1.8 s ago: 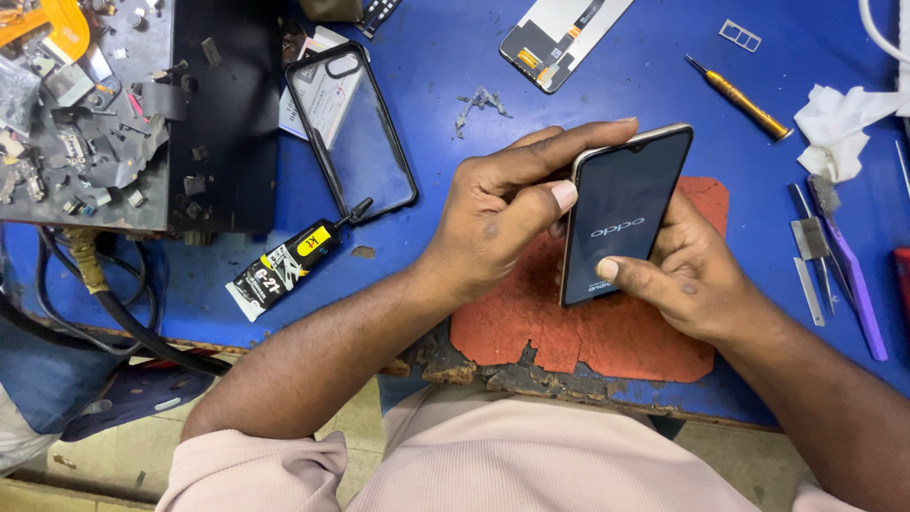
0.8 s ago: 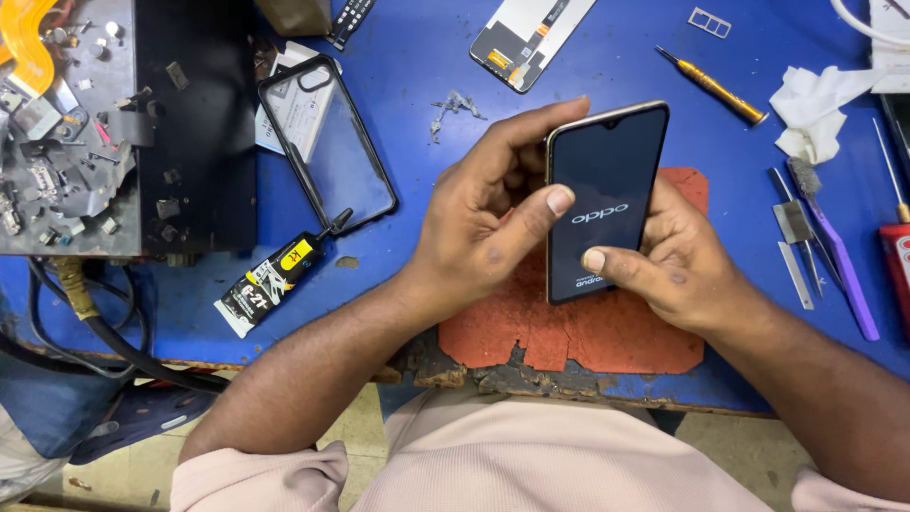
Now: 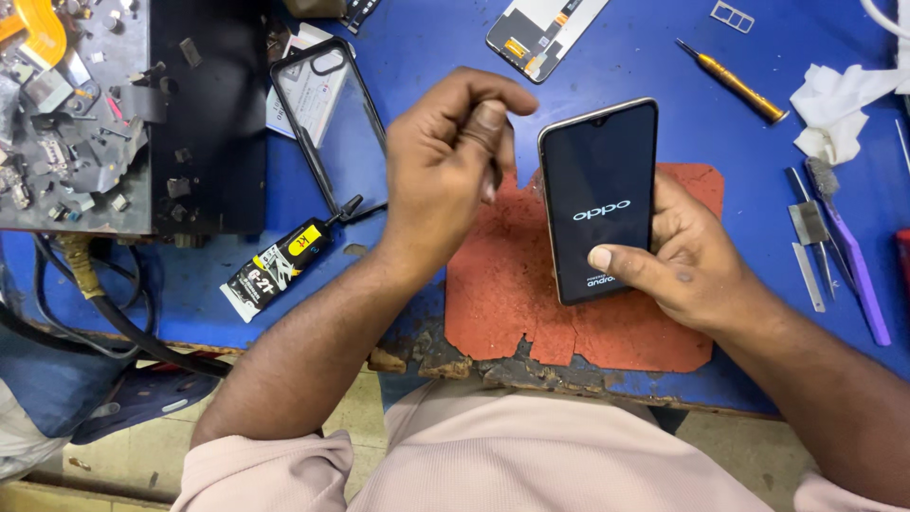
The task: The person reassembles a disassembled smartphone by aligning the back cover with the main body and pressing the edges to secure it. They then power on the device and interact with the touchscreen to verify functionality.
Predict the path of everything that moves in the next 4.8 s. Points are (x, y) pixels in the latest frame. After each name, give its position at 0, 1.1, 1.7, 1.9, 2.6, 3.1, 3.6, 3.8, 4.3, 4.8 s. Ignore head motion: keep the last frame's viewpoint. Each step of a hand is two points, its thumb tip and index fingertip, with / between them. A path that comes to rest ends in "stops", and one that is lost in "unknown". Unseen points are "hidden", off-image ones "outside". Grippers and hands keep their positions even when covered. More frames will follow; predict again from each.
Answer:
Oppo smartphone: (600, 202) (615, 191) (592, 214) (603, 204) (705, 135) (646, 181) (684, 141) (689, 142) (560, 167) (598, 237)
left hand: (503, 109)/(529, 99) (560, 169)/(574, 107) (485, 106)/(509, 116) (476, 100)/(498, 113) (595, 222)/(618, 178) (586, 170)/(568, 196) (610, 215)/(590, 236) (611, 222)/(596, 228) (550, 141)/(530, 91) (622, 243)/(645, 200)
right hand: (602, 254)/(593, 183) (603, 244)/(605, 170) (594, 267)/(586, 198) (603, 257)/(596, 190) (656, 203)/(689, 147) (616, 235)/(636, 176) (652, 194)/(660, 151) (648, 194)/(668, 141) (635, 218)/(648, 180) (620, 257)/(615, 234)

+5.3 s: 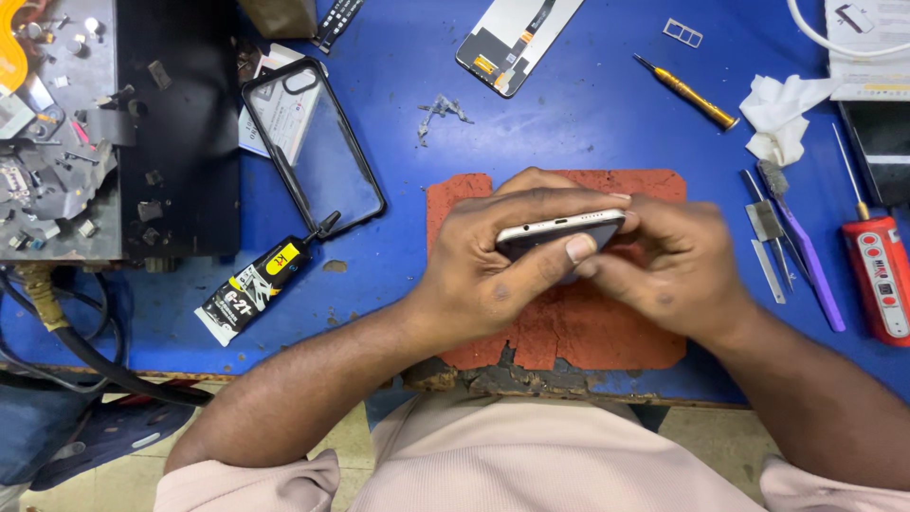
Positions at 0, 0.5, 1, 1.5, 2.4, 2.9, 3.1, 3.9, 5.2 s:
Oppo smartphone: (560, 239) (583, 263) (608, 274) (634, 269) (654, 256) (635, 263) (611, 265) (602, 270) (596, 306)
left hand: (582, 249)/(607, 205) (597, 277)/(627, 237) (609, 291)/(638, 254) (636, 296)/(669, 259) (648, 299)/(676, 256) (633, 295)/(663, 260) (606, 287)/(643, 252) (609, 289)/(635, 249) (603, 315)/(638, 272)
right hand: (594, 256)/(597, 233) (635, 258)/(632, 226) (631, 280)/(671, 250) (611, 277)/(678, 232) (671, 252)/(710, 230) (685, 265)/(698, 224) (670, 265)/(670, 229) (632, 275)/(651, 232) (563, 354)/(627, 253)

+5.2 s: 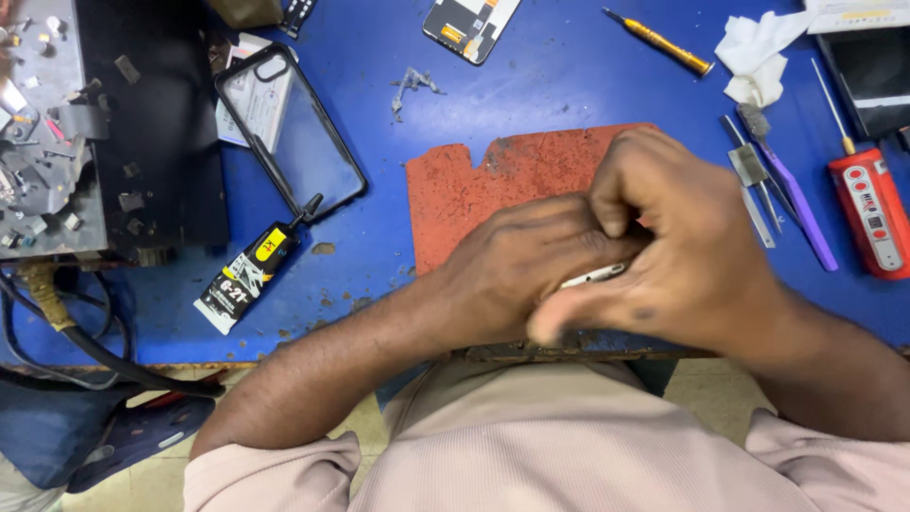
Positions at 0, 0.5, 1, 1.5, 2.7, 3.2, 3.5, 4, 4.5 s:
Oppo smartphone: (594, 276) (527, 200) (536, 199) (570, 185) (609, 223) (635, 177) (641, 118) (559, 126) (556, 141)
left hand: (603, 285)/(636, 238) (541, 150)/(561, 117) (547, 151)/(566, 123) (529, 157)/(532, 134) (575, 205)/(588, 185) (461, 84)/(478, 93) (535, 140)/(543, 112) (508, 121)/(498, 82) (510, 129)/(515, 80)
right hand: (562, 325)/(625, 219) (665, 127)/(661, 197) (553, 233)/(540, 209) (574, 217)/(566, 187) (631, 204)/(642, 181) (693, 141)/(716, 127) (729, 81)/(762, 58) (616, 165)/(625, 118) (615, 161)/(619, 150)

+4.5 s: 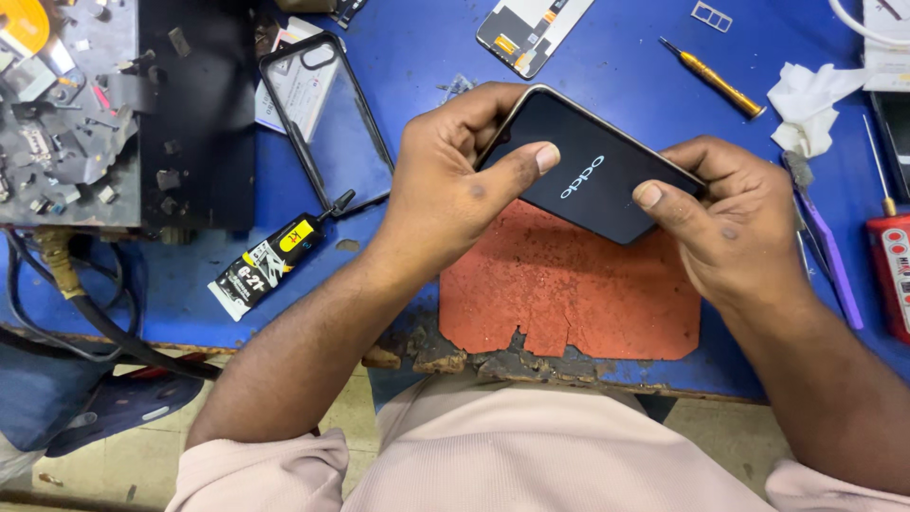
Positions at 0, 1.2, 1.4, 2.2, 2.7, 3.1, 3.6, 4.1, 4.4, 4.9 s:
Oppo smartphone: (590, 168) (619, 210) (618, 215) (631, 174) (614, 186) (616, 209) (621, 215) (613, 230) (602, 252) (629, 227)
left hand: (549, 154)/(557, 106) (572, 176)/(606, 149) (572, 178)/(604, 164) (470, 85)/(495, 106) (574, 157)/(581, 144) (586, 188)/(592, 162) (593, 200)/(593, 174) (592, 196)/(598, 174) (585, 195)/(596, 185) (612, 218)/(614, 196)
right hand: (645, 193)/(648, 182) (629, 221)/(638, 193) (627, 226)/(636, 195) (657, 188)/(664, 172) (633, 206)/(647, 186) (652, 224)/(671, 173) (748, 154)/(744, 180) (680, 211)/(653, 167) (679, 219)/(644, 174) (658, 219)/(655, 191)

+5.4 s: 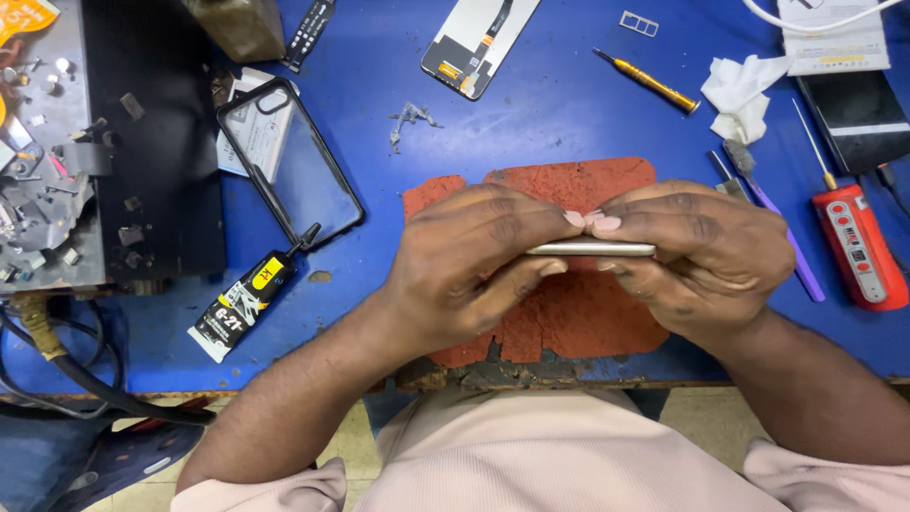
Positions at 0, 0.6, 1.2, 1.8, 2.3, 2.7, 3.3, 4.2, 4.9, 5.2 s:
Oppo smartphone: (590, 250) (593, 257) (575, 207) (541, 212) (539, 216) (530, 216) (533, 214) (559, 197) (536, 162) (528, 155)
small SIM card tray: (638, 24) (638, 24) (638, 24) (610, 95) (587, 154) (568, 200) hidden hidden hidden hidden
left hand: (561, 265)/(570, 214) (558, 270)/(589, 188) (507, 239)/(529, 205) (487, 226)/(492, 200) (481, 224)/(491, 212) (484, 230)/(485, 229) (497, 227)/(490, 227) (548, 227)/(558, 195) (459, 142)/(561, 171) (446, 138)/(543, 160)
right hand: (604, 246)/(613, 223) (599, 257)/(595, 230) (602, 200)/(594, 180) unknown

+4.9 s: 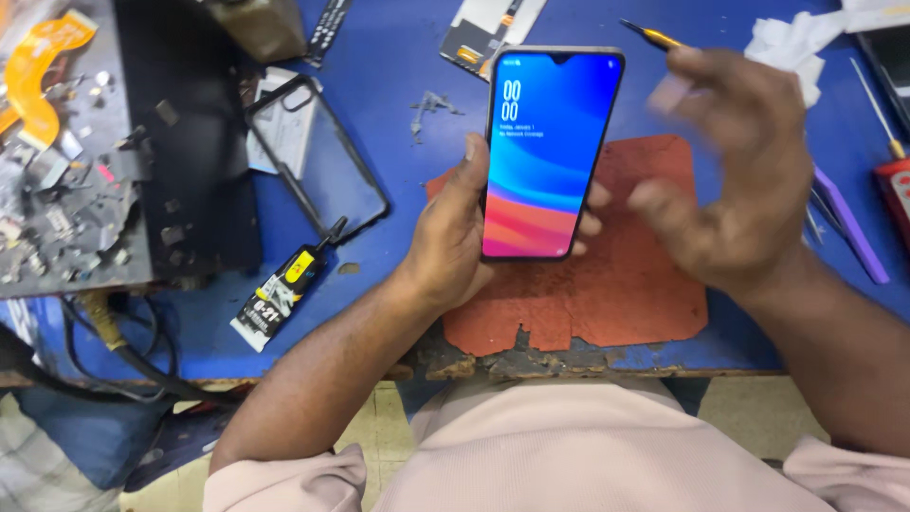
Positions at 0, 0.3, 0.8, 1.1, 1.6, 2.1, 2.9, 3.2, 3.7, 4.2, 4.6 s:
Oppo smartphone: (549, 154) (541, 146) (532, 147) (532, 144) (530, 141) (562, 170) (529, 138) (535, 147) (601, 188) (622, 226) (592, 126)
left hand: (470, 138)/(577, 160) (458, 135)/(559, 151) (449, 138)/(560, 147) (447, 136)/(559, 155) (447, 134)/(559, 158) (486, 162)/(571, 187) (441, 139)/(548, 141) (449, 140)/(547, 152) (549, 219)/(596, 206) (598, 276)/(614, 213) (520, 151)/(507, 80)
right hand: (620, 199)/(644, 119) (577, 247)/(567, 184) (593, 202)/(610, 134) (611, 184)/(616, 162) (610, 185)/(616, 181) (578, 218)/(592, 125) (555, 278)/(537, 243) (576, 239)/(576, 171) (661, 183)/(660, 101) (672, 225)/(672, 195) (663, 160)/(672, 121)

